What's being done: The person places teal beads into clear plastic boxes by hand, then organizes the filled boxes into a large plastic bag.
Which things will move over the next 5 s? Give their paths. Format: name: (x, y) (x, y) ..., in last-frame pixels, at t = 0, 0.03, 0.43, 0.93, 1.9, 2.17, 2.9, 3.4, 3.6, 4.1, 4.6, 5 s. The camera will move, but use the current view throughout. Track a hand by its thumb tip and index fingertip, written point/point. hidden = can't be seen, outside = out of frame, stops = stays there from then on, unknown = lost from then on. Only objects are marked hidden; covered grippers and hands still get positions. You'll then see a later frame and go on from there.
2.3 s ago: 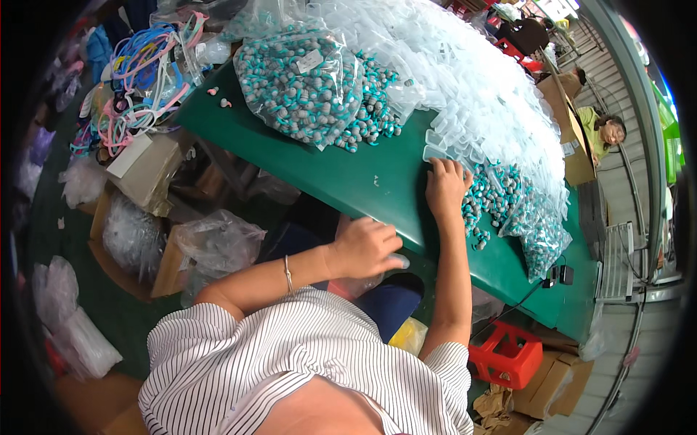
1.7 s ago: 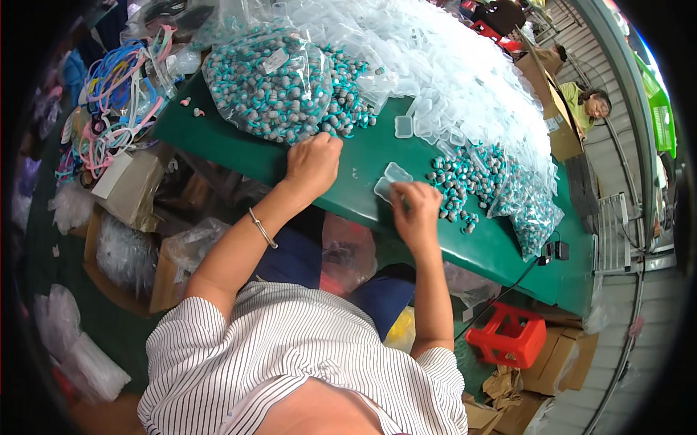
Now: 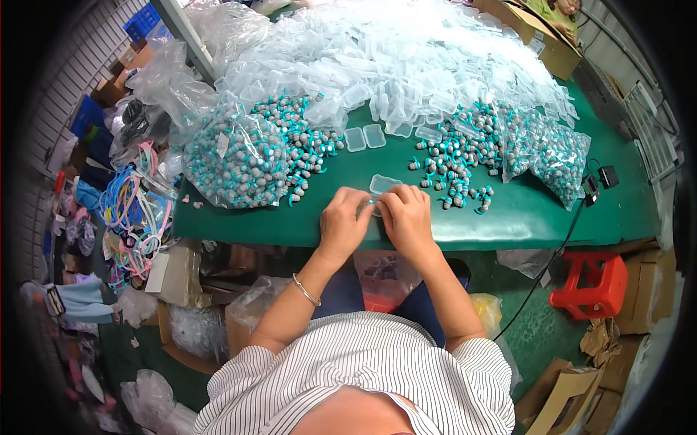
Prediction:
small clear plastic box: (382, 194) (382, 193) (386, 196) (404, 203) hidden hidden (389, 274) hidden hidden hidden hidden hidden
left hand: (369, 205)/(367, 197) (370, 205)/(368, 197) (379, 216)/(372, 196) (400, 215)/(387, 198) (421, 192)/(417, 186) (422, 187)/(417, 180) (386, 206)/(384, 203) (305, 309)/(300, 300) (309, 342)/(304, 339) (312, 334)/(313, 335) stops
right hand: (380, 204)/(382, 200) (381, 202)/(383, 198) (402, 188)/(403, 175) (409, 209)/(404, 192) unknown

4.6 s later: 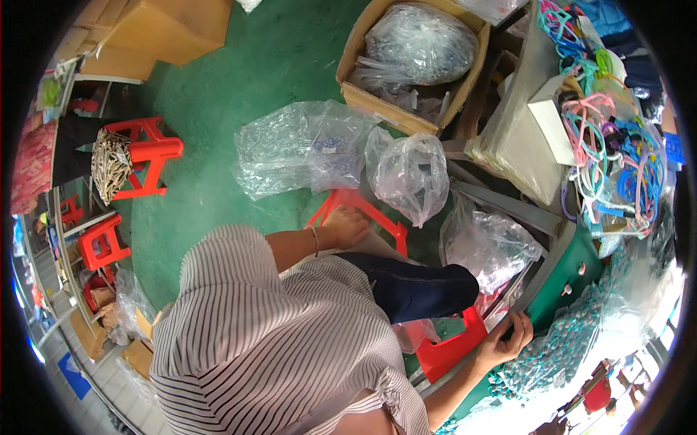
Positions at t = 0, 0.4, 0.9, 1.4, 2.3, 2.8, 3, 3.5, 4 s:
large clear plastic bag: (300, 148) (300, 148) (300, 148) (300, 148) (312, 137) (316, 139) (314, 140) (325, 139) (365, 143)
left hand: (365, 233)/(360, 229) (366, 223)/(364, 220) (332, 192)/(320, 187) (322, 179)/(311, 173) (369, 144)/(379, 133) (373, 142)/(375, 133) (368, 142)/(368, 137) (386, 166)/(387, 165) (447, 213)/(448, 210)
right hand: (511, 320)/(514, 314) (521, 319)/(521, 313) (520, 333)/(517, 320) (518, 329)/(520, 324) (510, 345)/(512, 347) (509, 320)/(510, 327) (512, 325)/(509, 335) (512, 331)/(508, 336) (509, 329)/(519, 323)

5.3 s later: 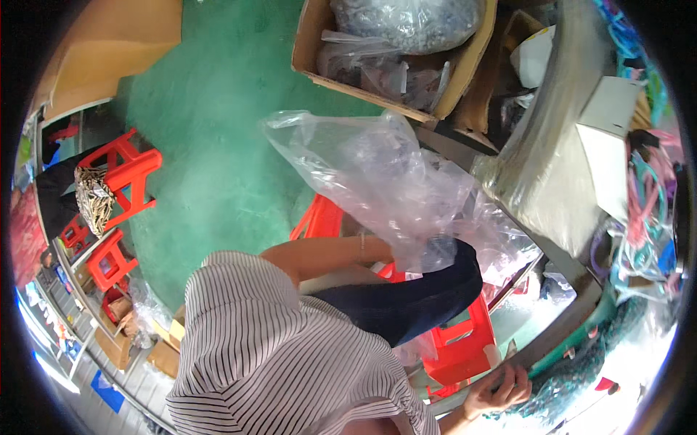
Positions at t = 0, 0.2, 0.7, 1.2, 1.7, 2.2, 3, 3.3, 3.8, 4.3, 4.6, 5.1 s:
large clear plastic bag: (370, 185) (395, 181) (405, 179) (400, 196) (390, 197) (377, 203) (363, 198) (362, 195) (345, 180) (330, 143) (327, 122) (341, 122)
left hand: (402, 246)/(407, 240) (429, 256)/(436, 248) (378, 246)/(388, 225) (341, 224)/(358, 203) (306, 220)/(321, 186) (294, 227)/(302, 200) (350, 284)/(366, 266) (342, 272)/(358, 253) (332, 256)/(345, 247) (337, 203)/(349, 197) (298, 192)/(310, 187) (282, 201)/(293, 195)
right hand: (502, 371)/(509, 366) (450, 310)/(493, 290) (399, 275)/(398, 263) (442, 262)/(463, 251) (442, 315)/(448, 312) (440, 315)/(429, 309) (433, 311)/(417, 298) (428, 303)/(417, 295) (424, 332)/(425, 328) (426, 406)/(437, 413) (440, 413)/(446, 416) (448, 412)/(452, 413)

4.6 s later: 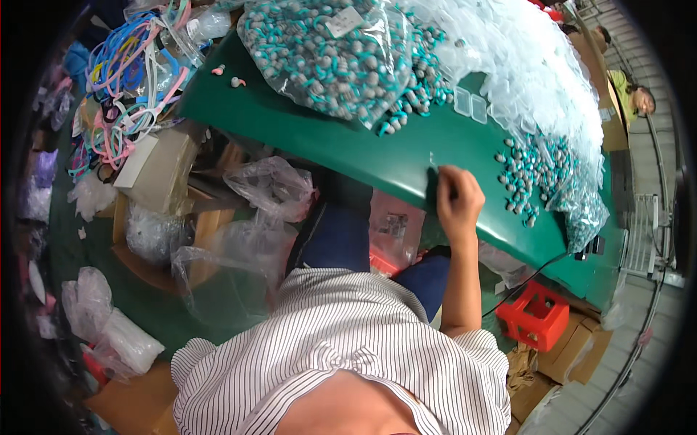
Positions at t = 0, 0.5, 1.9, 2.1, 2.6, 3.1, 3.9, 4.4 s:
small clear plastic box: (470, 105) (470, 105) (469, 107) (466, 107) (462, 157) (462, 175) stops
large clear plastic bag: (231, 277) (226, 268) (223, 255) stops
teal and grey bead: hidden hidden hidden hidden (394, 118) (403, 145) (456, 177) (450, 182)
teal and grey bead: hidden hidden hidden hidden hidden (497, 159) (477, 178) (462, 192)
left hand: (262, 305)/(261, 295) (261, 318)/(260, 309) (268, 275)/(266, 270) (320, 228)/(322, 216) (380, 129)/(378, 127) (395, 146)/(400, 138) (452, 177)/(456, 168) (447, 196)/(457, 173)
right hand: (440, 179)/(439, 172) (441, 166)/(441, 160) (462, 128)/(467, 111) (448, 125)/(456, 115) (449, 178)/(461, 173) (495, 165)/(500, 162) (489, 161)/(488, 157) (462, 193)/(467, 188)

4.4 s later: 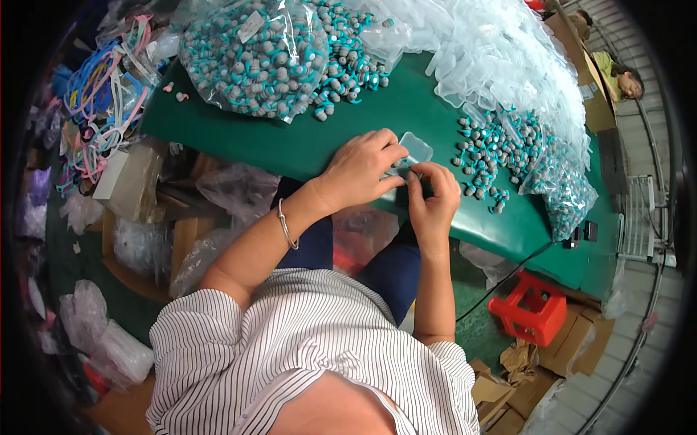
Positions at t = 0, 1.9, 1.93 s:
left hand: (396, 181)/(404, 155) (442, 198)/(445, 187) (446, 197)/(449, 185)
right hand: (412, 176)/(416, 170) (467, 89)/(466, 84) (468, 69)/(468, 63)

